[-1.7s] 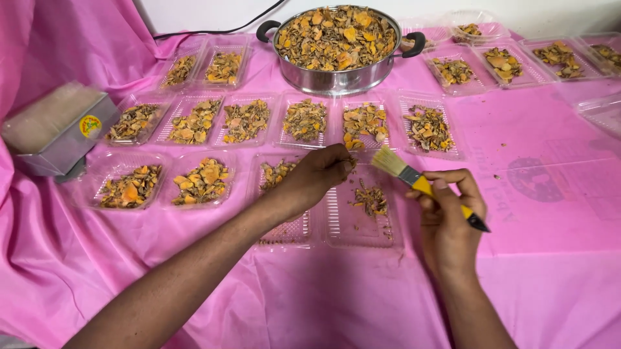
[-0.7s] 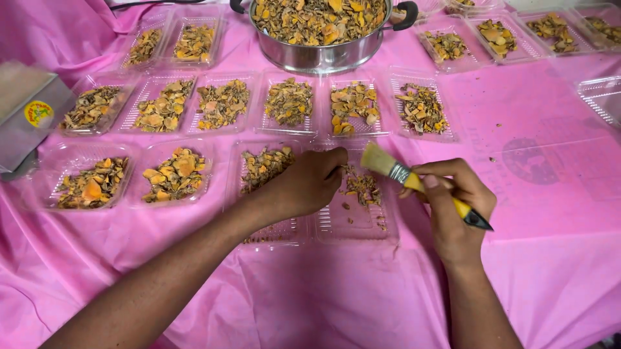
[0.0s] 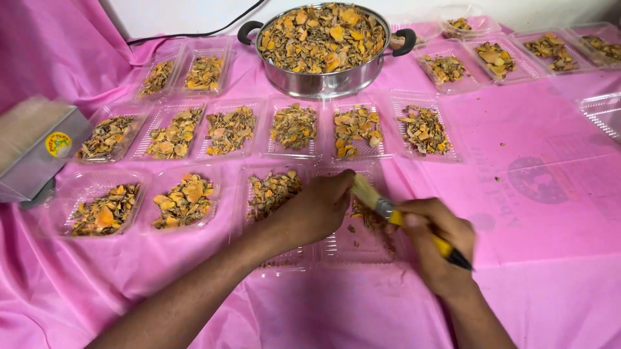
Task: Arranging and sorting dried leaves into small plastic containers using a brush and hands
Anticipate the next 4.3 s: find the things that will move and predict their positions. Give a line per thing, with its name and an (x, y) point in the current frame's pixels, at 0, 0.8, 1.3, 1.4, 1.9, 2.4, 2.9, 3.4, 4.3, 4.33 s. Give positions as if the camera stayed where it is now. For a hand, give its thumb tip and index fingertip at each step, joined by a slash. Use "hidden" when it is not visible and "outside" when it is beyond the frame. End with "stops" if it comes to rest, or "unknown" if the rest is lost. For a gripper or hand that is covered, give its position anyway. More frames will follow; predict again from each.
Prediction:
yellow-handled paintbrush: (404, 220) (426, 210) (387, 228) (414, 219) (407, 216) (415, 216) (423, 214) (405, 210) (413, 210) (413, 210)
pinch of dried leaf pieces: (350, 189) (349, 184) (350, 166) (350, 165) (352, 164) (330, 168) (277, 179) hidden hidden hidden
left hand: (346, 191)/(339, 203) (342, 189)/(350, 191) (345, 179)/(351, 177) (349, 171)/(345, 177) (350, 171)/(343, 175) (325, 168)/(332, 180) (268, 183)/(277, 182) (351, 242)/(345, 211) (354, 236)/(341, 212) (355, 234)/(343, 211)
right hand: (407, 216)/(399, 211) (435, 202)/(421, 194) (389, 226)/(379, 218) (421, 215)/(410, 211) (419, 212)/(408, 213) (420, 211)/(414, 209) (423, 206)/(418, 203) (395, 211)/(387, 202) (408, 206)/(397, 205) (406, 208)/(395, 208)

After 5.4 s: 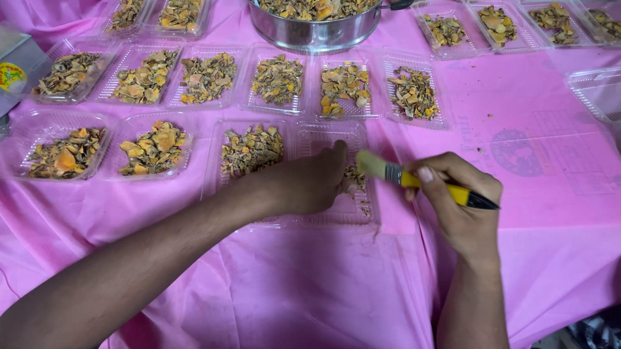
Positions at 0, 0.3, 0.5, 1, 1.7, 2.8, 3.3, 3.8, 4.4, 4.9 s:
yellow-handled paintbrush: (422, 181) (422, 199) (416, 183) (414, 193) (341, 146) (400, 178) (414, 158) (407, 165) (426, 153) (420, 156)
left hand: (343, 192)/(341, 173) (327, 207)/(323, 187) (325, 212)/(320, 191) (311, 199)/(315, 183) (302, 188)/(293, 167) (306, 181)/(301, 161) (348, 188)/(344, 162) (343, 187)/(347, 160) (353, 183)/(355, 166) (339, 190)/(354, 174)
right hand: (418, 168)/(403, 172) (417, 185)/(407, 199) (417, 165)/(401, 177) (417, 180)/(398, 187) (331, 150)/(322, 135) (391, 186)/(378, 178) (410, 158)/(401, 149) (398, 160)/(386, 157) (434, 142)/(419, 140) (425, 146)/(410, 144)

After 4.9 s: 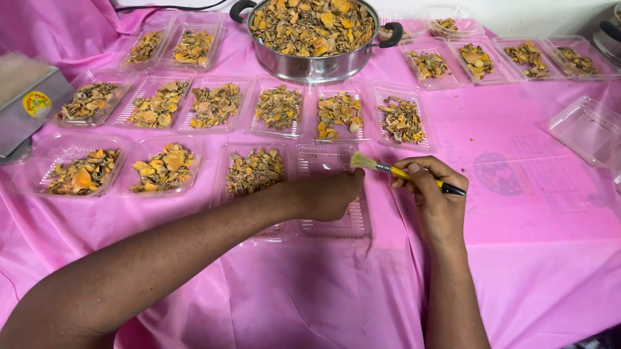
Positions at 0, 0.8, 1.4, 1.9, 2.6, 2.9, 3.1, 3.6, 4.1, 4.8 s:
yellow-handled paintbrush: (406, 174) (401, 176) (393, 177) (403, 176) (393, 187) (376, 196) (373, 190) (378, 193) (393, 184) (381, 192)
left hand: (334, 207)/(347, 192) (338, 210)/(342, 208) (340, 210)/(355, 190) (331, 170)/(333, 171) (325, 156)/(331, 161) (321, 147)/(325, 155) (325, 147)/(329, 157) (323, 148)/(326, 159) (256, 154)/(255, 156) (331, 219)/(327, 193)
right hand: (409, 166)/(397, 164) (407, 167)/(394, 167) (399, 169)/(384, 168) (430, 166)/(400, 162) (411, 175)/(386, 174) (384, 185)/(366, 187) (388, 184)/(367, 186) (391, 185)/(374, 183) (410, 177)/(392, 177) (380, 182)/(369, 186)

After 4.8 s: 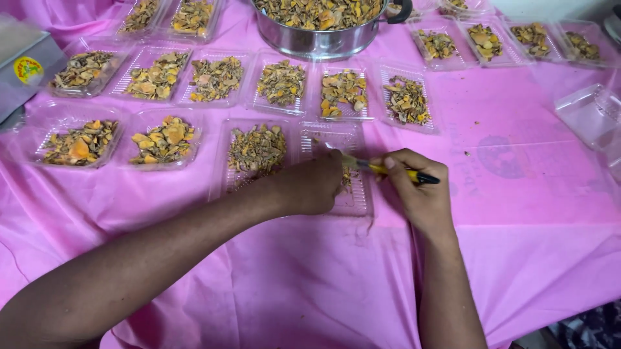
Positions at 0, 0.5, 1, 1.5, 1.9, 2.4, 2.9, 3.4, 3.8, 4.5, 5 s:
yellow-handled paintbrush: (386, 171) (371, 148) (352, 177) (375, 178) (392, 168) (415, 160) (408, 159) (405, 155) (430, 147) (403, 161) (403, 162)
left hand: (334, 197)/(331, 171) (303, 146)/(303, 134) (295, 166)/(300, 160) (300, 175)/(298, 167) (333, 200)/(336, 175) (339, 186)/(344, 174) (346, 184)/(367, 169) (346, 188)/(356, 177) (336, 129)/(339, 134) (243, 112)/(256, 106) (270, 143)/(288, 126)
right hand: (385, 160)/(374, 164) (372, 148)/(367, 132) (347, 181)/(337, 171) (373, 182)/(361, 172) (392, 164)/(382, 165) (424, 147)/(410, 150) (414, 148)/(402, 150) (411, 149)/(398, 148) (465, 146)/(443, 136) (423, 152)/(406, 154) (414, 145)/(399, 152)

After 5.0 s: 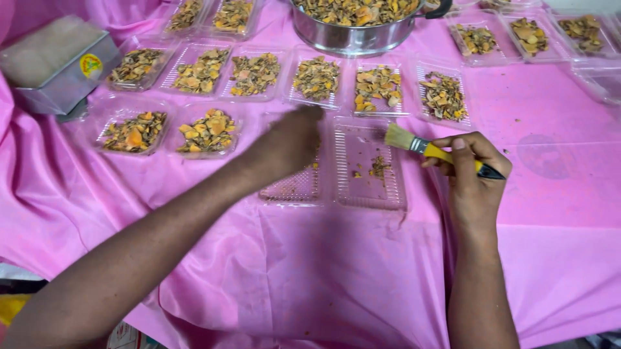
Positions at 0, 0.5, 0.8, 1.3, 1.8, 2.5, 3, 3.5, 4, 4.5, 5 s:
yellow-handled paintbrush: (441, 154) (418, 166) (438, 158) (444, 157) (445, 157) (446, 156) (424, 159) (397, 153) (389, 157) stops
clear plastic bag: hidden hidden hidden hidden hidden hidden hidden hidden hidden (61, 38) (120, 10)
left hand: (306, 134)/(323, 118) (364, 192)/(367, 158) (369, 185)/(370, 154) (388, 180)/(385, 160) (392, 181)/(396, 164) (351, 144)/(355, 134) (275, 138)/(278, 131) (180, 290)/(179, 270) (49, 66)/(47, 68) (32, 36)/(46, 32) outside
right hand: (455, 137)/(438, 144) (426, 151)/(411, 158) (457, 143)/(438, 147) (464, 143)/(444, 144) (465, 144)/(445, 144) (465, 144)/(444, 144) (429, 151)/(430, 147) (404, 161)/(414, 144) (390, 164)/(387, 156) (387, 166)/(389, 153) (411, 144)/(412, 134)

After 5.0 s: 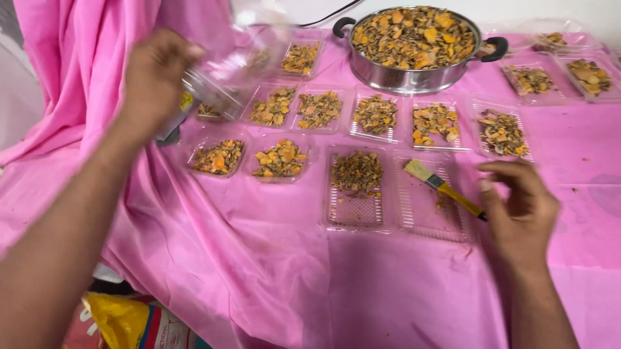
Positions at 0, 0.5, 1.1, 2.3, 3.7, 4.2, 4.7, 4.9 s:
clear plastic bag: (238, 63) (460, 157) (456, 158) (459, 206) (441, 213) (436, 223) (417, 206) (439, 225)
left hand: (199, 53)/(199, 54) (417, 192)/(433, 186) (470, 208)/(430, 224) (387, 204)/(413, 179) (378, 206)/(383, 207) (371, 210)/(379, 206) (449, 275)/(454, 183) (447, 270)/(460, 190)
right hand: (483, 178)/(484, 169) (433, 176)/(444, 157) (445, 222)/(453, 195) (523, 201)/(507, 174) (491, 228)/(469, 207) (488, 236)/(470, 218) (452, 224)/(445, 226) (447, 234)/(431, 224)

